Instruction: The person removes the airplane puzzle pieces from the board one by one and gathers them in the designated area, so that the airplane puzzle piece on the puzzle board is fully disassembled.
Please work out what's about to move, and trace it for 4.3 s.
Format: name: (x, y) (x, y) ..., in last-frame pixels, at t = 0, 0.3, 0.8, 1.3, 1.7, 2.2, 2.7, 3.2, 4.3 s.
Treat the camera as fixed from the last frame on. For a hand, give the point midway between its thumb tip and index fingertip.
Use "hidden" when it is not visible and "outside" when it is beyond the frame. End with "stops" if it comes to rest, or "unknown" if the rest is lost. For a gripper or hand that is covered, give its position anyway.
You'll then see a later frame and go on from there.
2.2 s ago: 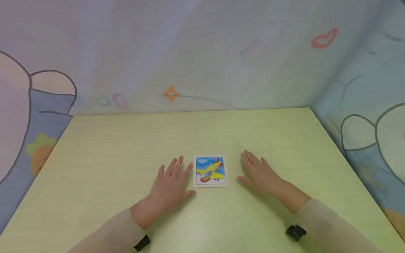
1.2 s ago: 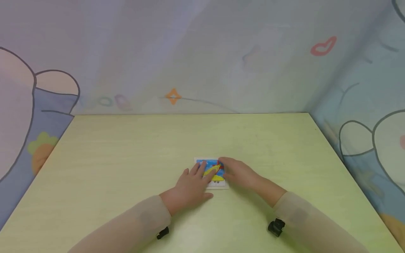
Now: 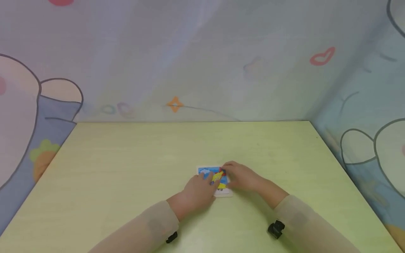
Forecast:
right hand: (221, 174) (220, 172) (219, 169) (221, 170) (220, 169) (221, 166) stops

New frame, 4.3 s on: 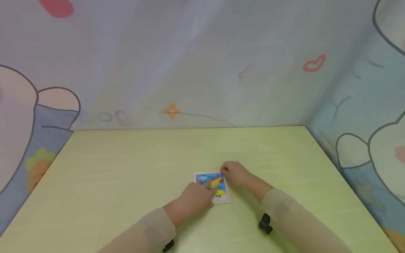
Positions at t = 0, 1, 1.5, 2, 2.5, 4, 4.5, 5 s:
puzzle piece with red and yellow airplane tail: (220, 177) (220, 176) (220, 175) (223, 175) (229, 176) (254, 176) (259, 176) (263, 176)
right hand: (219, 170) (220, 169) (219, 169) (223, 169) (228, 169) (252, 170) (256, 170) (259, 169)

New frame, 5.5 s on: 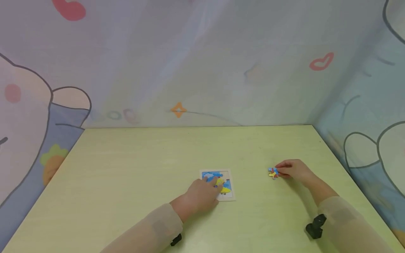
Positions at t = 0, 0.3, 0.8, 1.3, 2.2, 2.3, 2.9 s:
puzzle piece with red and yellow airplane tail: (273, 172) (278, 172) (286, 172) (290, 172) hidden hidden (290, 173)
right hand: (270, 167) (275, 166) (282, 165) (286, 165) (264, 160) (259, 161) (235, 165)

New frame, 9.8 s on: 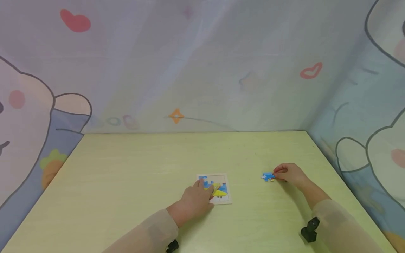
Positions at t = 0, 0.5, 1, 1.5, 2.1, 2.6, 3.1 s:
right hand: (268, 171) (268, 170) (268, 170) (266, 168) (241, 168) (217, 172) (206, 174)

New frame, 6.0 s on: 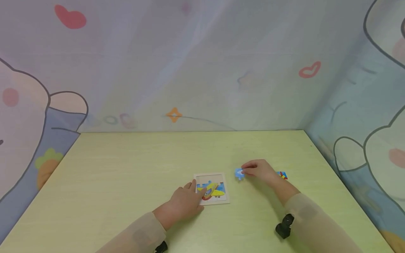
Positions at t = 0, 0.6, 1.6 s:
blue puzzle piece with white cloud: (240, 173) (246, 176) (249, 176)
right hand: (239, 167) (244, 169) (246, 170)

